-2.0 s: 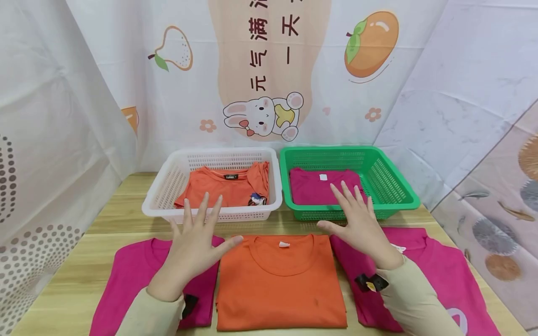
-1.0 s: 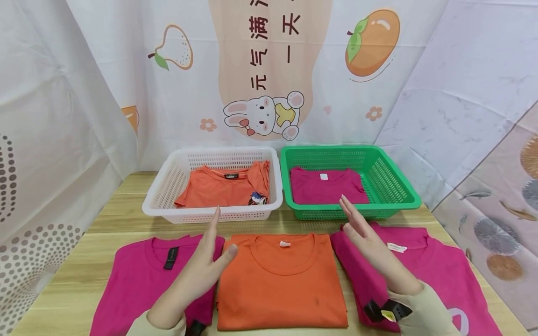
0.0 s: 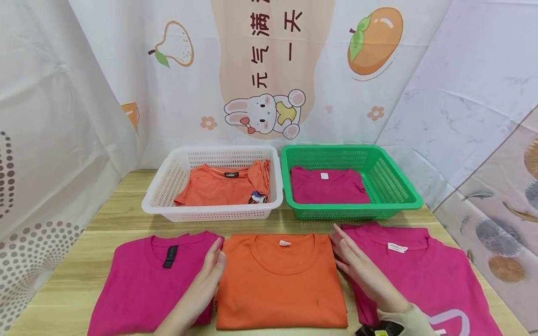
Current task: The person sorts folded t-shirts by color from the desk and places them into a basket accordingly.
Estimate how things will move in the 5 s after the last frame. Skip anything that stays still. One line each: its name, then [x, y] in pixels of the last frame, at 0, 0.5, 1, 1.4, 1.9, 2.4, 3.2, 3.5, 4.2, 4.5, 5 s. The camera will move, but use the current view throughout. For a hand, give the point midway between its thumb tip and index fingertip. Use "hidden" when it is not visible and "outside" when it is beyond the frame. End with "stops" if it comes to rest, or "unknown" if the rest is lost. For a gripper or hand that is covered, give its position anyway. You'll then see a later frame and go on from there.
plain orange t-shirt with white tag: [280, 280] [280, 280] [285, 288] [284, 286] [284, 285] [281, 276] [261, 227] [252, 207] [236, 174] [233, 168] [225, 170]
left hand: [219, 247] [223, 251] [238, 267] [240, 269] [240, 270] [231, 257] [206, 216] [198, 196] [187, 161] [185, 153] [181, 153]
right hand: [336, 234] [334, 241] [322, 263] [321, 266] [320, 270] [321, 257] [305, 209] [296, 186] [278, 157] [273, 153] [264, 154]

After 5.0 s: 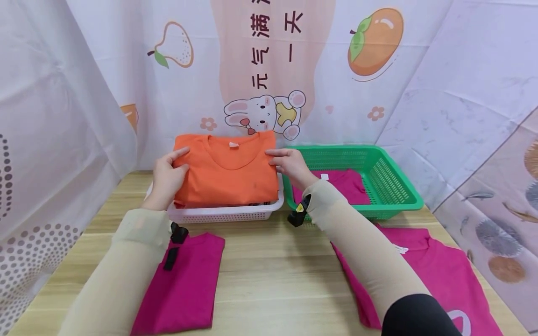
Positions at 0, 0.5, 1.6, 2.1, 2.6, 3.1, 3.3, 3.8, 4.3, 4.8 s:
plain orange t-shirt with white tag: [226, 172] [225, 175] [223, 189] stops
left hand: [181, 154] [181, 162] [167, 178] [165, 184] [150, 210] [132, 235] [129, 243] [117, 256] [114, 264] [116, 267]
right hand: [264, 155] [262, 162] [265, 170] [266, 168] [263, 181] [257, 204] [255, 212] [245, 239] [242, 252] [237, 260]

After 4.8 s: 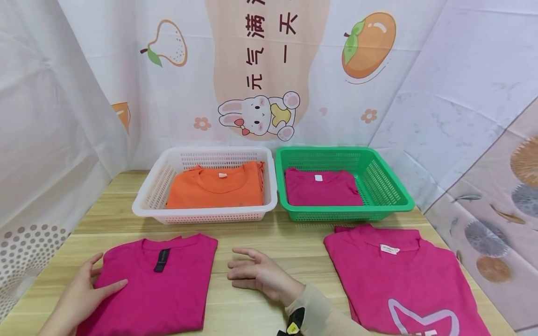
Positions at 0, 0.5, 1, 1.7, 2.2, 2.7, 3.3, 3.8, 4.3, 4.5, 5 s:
magenta t-shirt with black tag: [149, 285] [165, 284] [182, 284] [198, 284] [204, 279] [218, 272] [248, 249] [275, 222] [300, 205] [308, 198] [321, 188]
left hand: [105, 269] [119, 264] [147, 263] [172, 273] [174, 265] [186, 257] [212, 239] [238, 219] [261, 203] [270, 196] [285, 187]
right hand: [230, 261] [227, 265] [223, 272] [228, 273] [241, 267] [260, 258] [287, 232] [312, 211] [335, 189] [344, 183] [354, 173]

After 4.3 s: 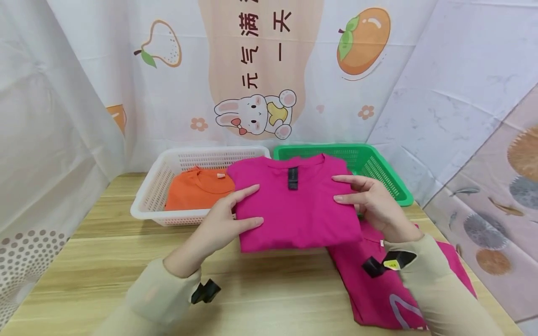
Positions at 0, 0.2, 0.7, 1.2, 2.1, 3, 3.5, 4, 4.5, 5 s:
magenta t-shirt with black tag: [297, 203] [305, 196] [318, 186] [326, 174] [325, 171] [323, 186] stops
left hand: [259, 202] [267, 195] [282, 186] [290, 173] [296, 171] [297, 172] [300, 177] [308, 191] [317, 209] [327, 228]
right hand: [333, 187] [341, 181] [352, 170] [356, 155] [358, 152] [360, 159] [361, 160] [373, 175] [387, 197] [416, 211]

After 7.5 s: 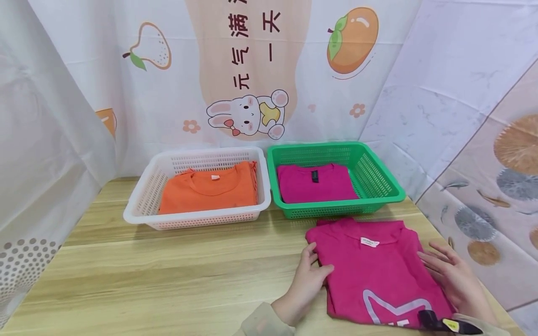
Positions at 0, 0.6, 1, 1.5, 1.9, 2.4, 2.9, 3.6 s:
pink t-shirt with star print: [380, 273] [378, 281] [379, 285] [375, 281] [373, 272] [370, 252] [359, 224] [349, 185]
left hand: [325, 256] [335, 266] [338, 272] [333, 267] [329, 255] [326, 236] [316, 205] [308, 172]

